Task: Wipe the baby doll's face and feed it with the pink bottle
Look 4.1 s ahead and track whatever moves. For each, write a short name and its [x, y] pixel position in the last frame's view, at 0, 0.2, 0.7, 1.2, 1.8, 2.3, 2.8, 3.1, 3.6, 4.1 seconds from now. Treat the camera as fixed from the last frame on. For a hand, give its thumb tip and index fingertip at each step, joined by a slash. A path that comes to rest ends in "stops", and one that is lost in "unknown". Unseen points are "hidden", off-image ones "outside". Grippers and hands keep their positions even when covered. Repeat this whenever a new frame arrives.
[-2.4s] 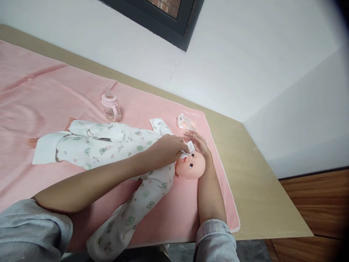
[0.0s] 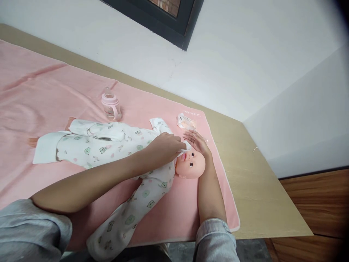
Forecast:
white wipe: [187, 147] [187, 146] [190, 149] [191, 151] [179, 130] [172, 124] [192, 122] [186, 121] stops
pink baby bottle: [111, 106] [111, 106] [111, 106] [111, 106] [111, 106] [111, 106] [111, 106] [110, 105] [113, 107] [124, 100]
left hand: [175, 149]/[178, 154] [173, 147]/[180, 154] [174, 149]/[187, 155] [174, 152]/[186, 158] [169, 134]/[174, 140] [157, 119]/[163, 113] [100, 97]/[98, 77] [105, 111]/[108, 92] [111, 113]/[113, 99] [125, 105]/[126, 90]
right hand: [193, 134]/[190, 131] [193, 134]/[190, 131] [193, 135]/[190, 131] [193, 135]/[190, 131] [203, 130]/[196, 132] [182, 131]/[177, 128] [196, 123]/[196, 118] [191, 123]/[192, 119] [208, 139]/[214, 136] unknown

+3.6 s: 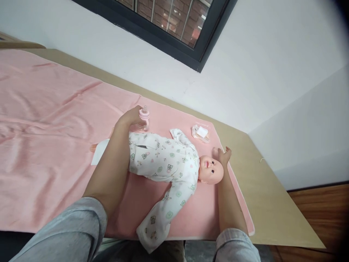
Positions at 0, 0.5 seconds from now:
pink baby bottle: [143, 119] [157, 114]
left hand: [144, 124]/[144, 113] [161, 119]/[160, 107]

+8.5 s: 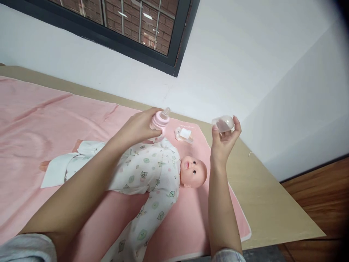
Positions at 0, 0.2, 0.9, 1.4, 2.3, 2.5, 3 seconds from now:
pink baby bottle: [159, 124] [143, 117] [126, 126] stops
clear bottle cap: [225, 124] [219, 136] [206, 151] stops
left hand: [159, 131]/[164, 115] [145, 123]/[144, 109] [126, 129]/[125, 120] [122, 133]/[124, 126] [122, 136]/[121, 125] [123, 136]/[122, 125] [132, 118]/[128, 102]
right hand: [214, 128]/[234, 117] [213, 137]/[223, 132] [204, 153]/[212, 147] [203, 154]/[211, 148] [204, 153]/[211, 148] [204, 153]/[211, 148] [204, 150]/[212, 147]

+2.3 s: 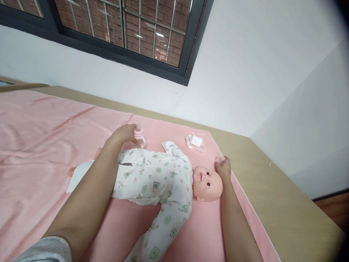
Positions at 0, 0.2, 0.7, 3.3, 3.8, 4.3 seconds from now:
left hand: [137, 143]/[136, 133] [137, 143]/[137, 133] [147, 127]/[143, 112] [199, 130]/[197, 131] [140, 141]/[127, 121] [143, 137]/[137, 128]
right hand: [217, 162]/[225, 156] [217, 162]/[225, 156] [217, 159]/[226, 156] [204, 189]/[201, 184] [206, 196]/[208, 190] unknown

